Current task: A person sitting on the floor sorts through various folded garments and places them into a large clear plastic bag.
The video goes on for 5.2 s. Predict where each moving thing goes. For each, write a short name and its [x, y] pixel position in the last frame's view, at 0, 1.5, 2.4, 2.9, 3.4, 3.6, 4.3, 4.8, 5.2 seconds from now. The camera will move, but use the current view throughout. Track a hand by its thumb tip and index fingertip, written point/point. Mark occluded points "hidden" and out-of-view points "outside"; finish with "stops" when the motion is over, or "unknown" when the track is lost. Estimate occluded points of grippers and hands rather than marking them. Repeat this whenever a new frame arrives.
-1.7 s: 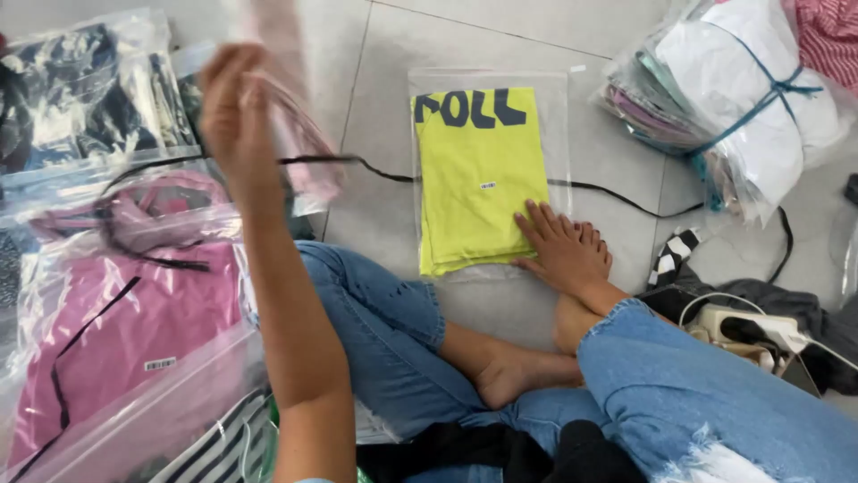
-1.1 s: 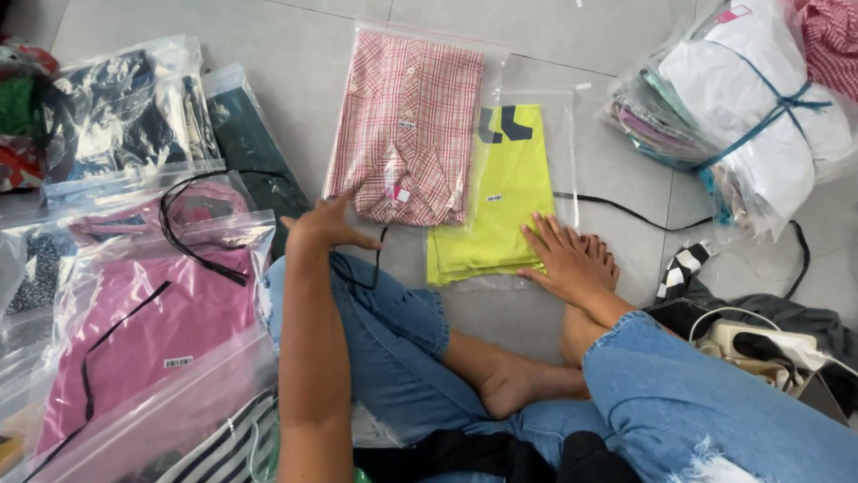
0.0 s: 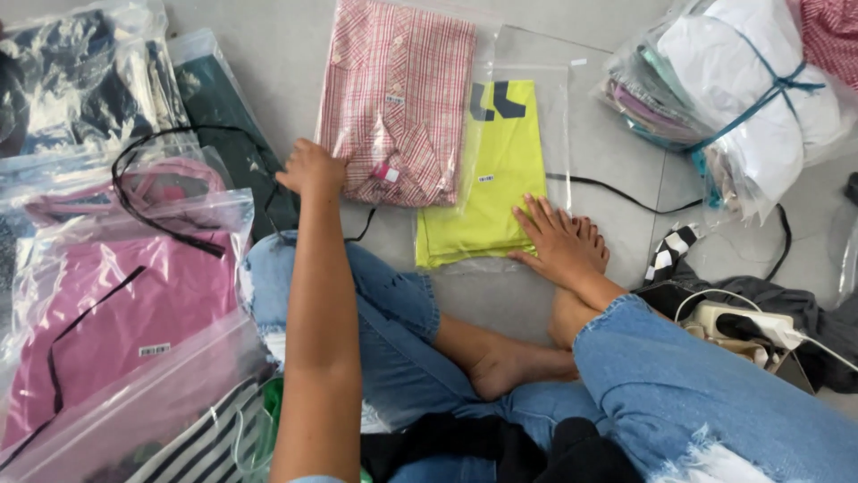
bagged red plaid shirt: [398, 102] [491, 193] [494, 192] [606, 143] [518, 184] [515, 183] [497, 168] [484, 169] [484, 169]
long black string: [351, 239] [351, 239] [351, 239] [351, 239] [351, 239] [351, 239] [351, 239] [351, 239] [319, 190]
left hand: [336, 161]/[301, 150] [543, 270]/[535, 246] [433, 208]/[421, 201] [453, 193]/[446, 192] [445, 203]/[430, 204] [441, 212]/[431, 211] [404, 183]/[408, 179] [413, 210]/[403, 212] [402, 189]/[377, 174]
right hand: [511, 256]/[515, 209] [576, 191]/[552, 210] [557, 195]/[562, 174] [553, 134]/[548, 87] [571, 202]/[593, 189] [572, 204]/[594, 196] [585, 162]/[583, 151] [551, 207]/[562, 175] [541, 208]/[556, 183]

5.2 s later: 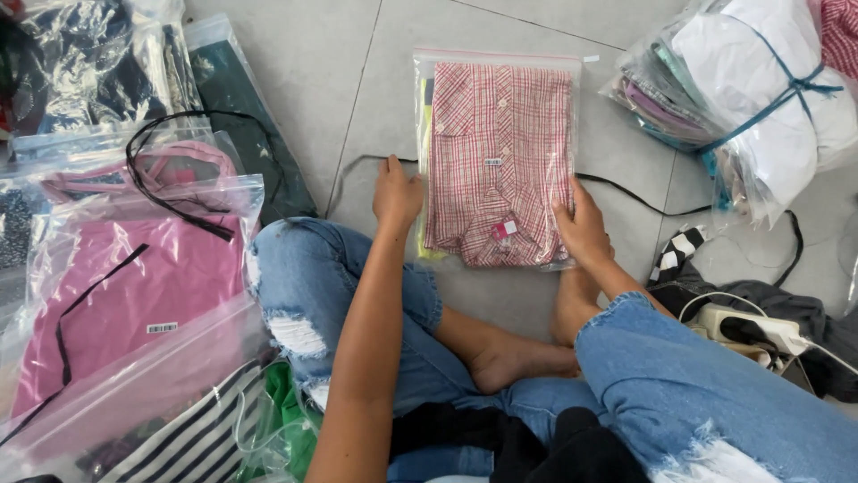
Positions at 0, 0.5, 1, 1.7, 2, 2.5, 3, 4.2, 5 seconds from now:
bagged dark green garment: [245, 123] [245, 123] [245, 123] [242, 97] [249, 109] [198, 71] [217, 122] [505, 158] [666, 166]
long black string: [346, 168] [324, 164] [333, 152] stops
left hand: [417, 178]/[393, 162] [412, 168]/[381, 148] [410, 150]/[386, 133] [273, 154]/[257, 150] [235, 138]/[237, 131] [136, 94]/[140, 82] [161, 158]/[168, 137] [425, 185]/[405, 187] [460, 201]/[457, 184]
right hand: [555, 203]/[571, 178] [539, 214]/[562, 182] [535, 219]/[560, 184] [539, 218]/[565, 185] [540, 219]/[564, 186] [544, 219]/[569, 190] [543, 220]/[566, 192] [565, 198]/[589, 181] [646, 120]/[649, 75]

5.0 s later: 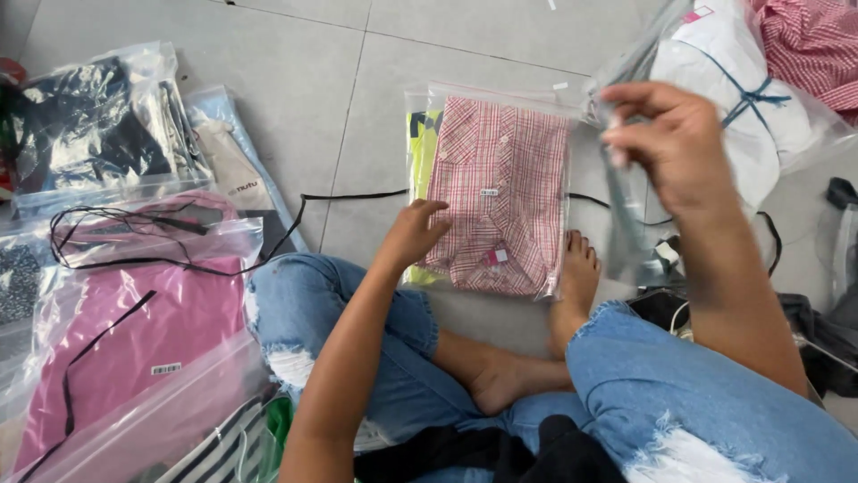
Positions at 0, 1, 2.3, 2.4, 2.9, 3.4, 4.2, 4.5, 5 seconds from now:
bagged dark green garment: [626, 181] [512, 183] [489, 173] stops
left hand: [447, 224]/[444, 207] [435, 201]/[431, 201] [405, 205]/[404, 208] [402, 207]/[401, 209] [401, 210]/[401, 208] [399, 210]/[400, 210] [422, 207]/[406, 205] [316, 163]/[307, 150] [214, 225]/[171, 212]
right hand: [609, 137]/[607, 95] [570, 200]/[582, 187] [560, 201]/[564, 189] [555, 206]/[561, 192] [553, 207]/[570, 190] [567, 206]/[574, 202] [509, 256]/[519, 209] stops

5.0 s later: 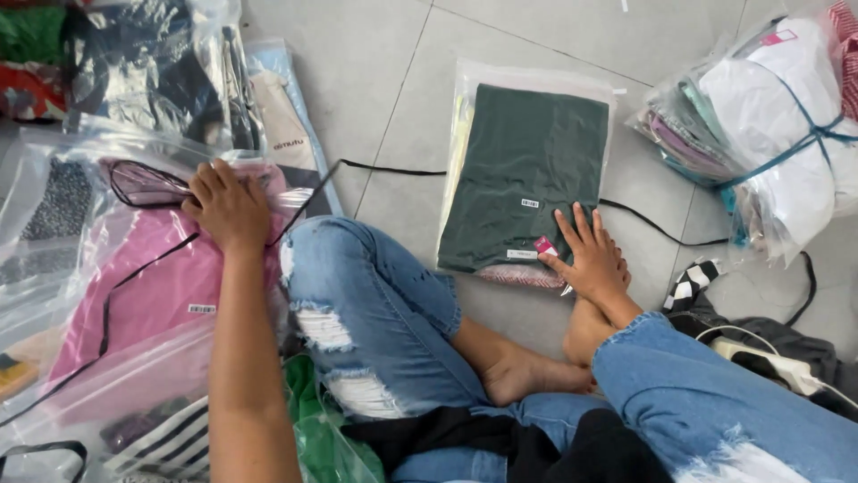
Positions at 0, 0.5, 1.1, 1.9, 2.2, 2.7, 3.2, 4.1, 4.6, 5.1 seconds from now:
bagged hot pink T-shirt: hidden [259, 187] [134, 74] [525, 120] [525, 120] [519, 119] [566, 129] [535, 223] [550, 202] [528, 164]
long black string: [341, 162] [341, 162] [341, 162] [356, 222] [358, 155] [380, 224] stops
left hand: [255, 182]/[217, 162] [239, 174]/[221, 168] [250, 25]/[220, 15] [428, 239]/[421, 207] [350, 162]/[347, 166] [353, 147]/[313, 110] [482, 185]/[472, 145] [447, 226]/[424, 221] [465, 182]/[470, 176] [466, 202]/[448, 191]
right hand: [541, 259]/[557, 213] [543, 257]/[558, 213] [546, 261]/[563, 216] [547, 257]/[568, 211] [568, 231]/[583, 220] [575, 191]/[577, 184] [702, 73]/[693, 78] [604, 197]/[614, 183] [620, 188]/[624, 197] [597, 202]/[603, 201]

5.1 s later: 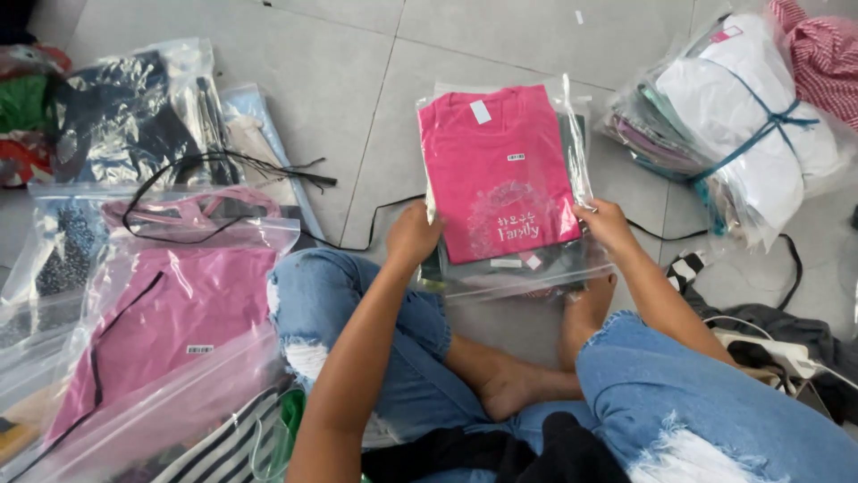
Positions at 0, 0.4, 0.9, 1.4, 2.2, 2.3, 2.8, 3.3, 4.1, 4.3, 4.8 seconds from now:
bagged light blue garment: [257, 118] [257, 118] [257, 118] [257, 118] [257, 118] [257, 118] [257, 118] [257, 118] [255, 128] [247, 126] [198, 102]
bagged navy and cream garment: [261, 164] [261, 164] [261, 164] [261, 164] [261, 164] [261, 164] [261, 164] [261, 164] [256, 173] [248, 174] [226, 163]
long black string: [351, 248] [351, 248] [351, 248] [351, 248] [351, 248] [351, 248] [351, 248] [351, 248] [351, 248] [351, 248] [300, 150]
left hand: [444, 223]/[426, 213] [430, 223]/[428, 210] [433, 228]/[427, 222] [432, 229]/[424, 222] [432, 229]/[424, 226] [431, 230]/[424, 226] [431, 228]/[424, 226] [346, 211]/[319, 206] [278, 215]/[280, 215] [269, 197]/[266, 200] [112, 83]/[105, 75]
right hand: [574, 206]/[580, 205] [574, 240]/[575, 241] [530, 249]/[556, 197] [516, 280]/[521, 227] [516, 279]/[522, 228] [516, 279]/[522, 227] [516, 278]/[522, 227] [519, 278]/[524, 227] [519, 280]/[525, 229] [520, 280]/[526, 229] [522, 278]/[531, 226]

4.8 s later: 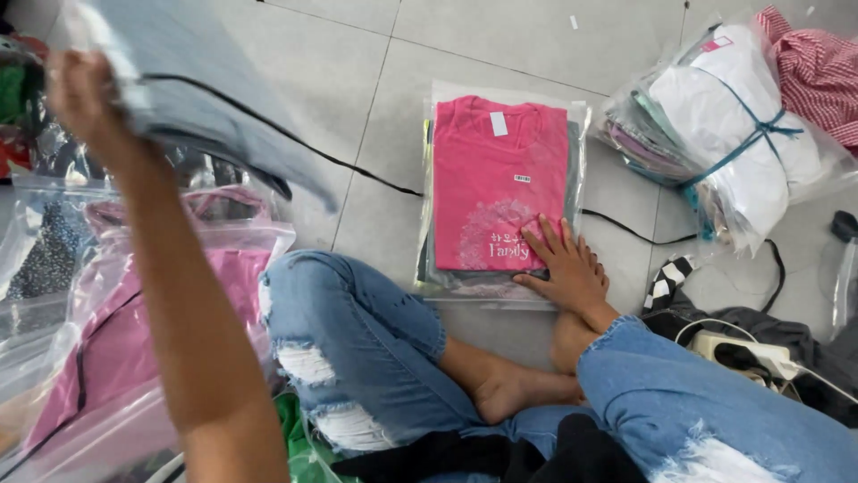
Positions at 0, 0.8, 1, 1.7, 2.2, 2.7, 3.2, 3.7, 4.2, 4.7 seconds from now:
bagged light blue garment: [188, 87] [211, 191] [214, 189] [218, 186] [168, 180] [64, 121] [471, 243] [474, 249] [487, 229] [502, 203]
bagged navy and cream garment: [221, 154] [76, 201] [188, 194] stops
long black string: [302, 144] [252, 189] [260, 178] [272, 185] [271, 223] [294, 236] stops
left hand: [95, 61]/[87, 52] [166, 244]/[141, 250] [173, 272]/[173, 260] [199, 262]/[151, 296] [67, 221]/[56, 229] [1, 121]/outside [537, 353]/[531, 283] [411, 228]/[379, 217] [420, 202]/[413, 186] [431, 225]/[413, 210]
right hand: [515, 281]/[525, 229] [513, 280]/[524, 229] [513, 281]/[525, 228] [514, 280]/[525, 228] [515, 282]/[528, 229] [513, 283]/[523, 233] [537, 281]/[544, 235] [533, 281]/[537, 237] [564, 264]/[545, 201] [573, 224]/[575, 224]

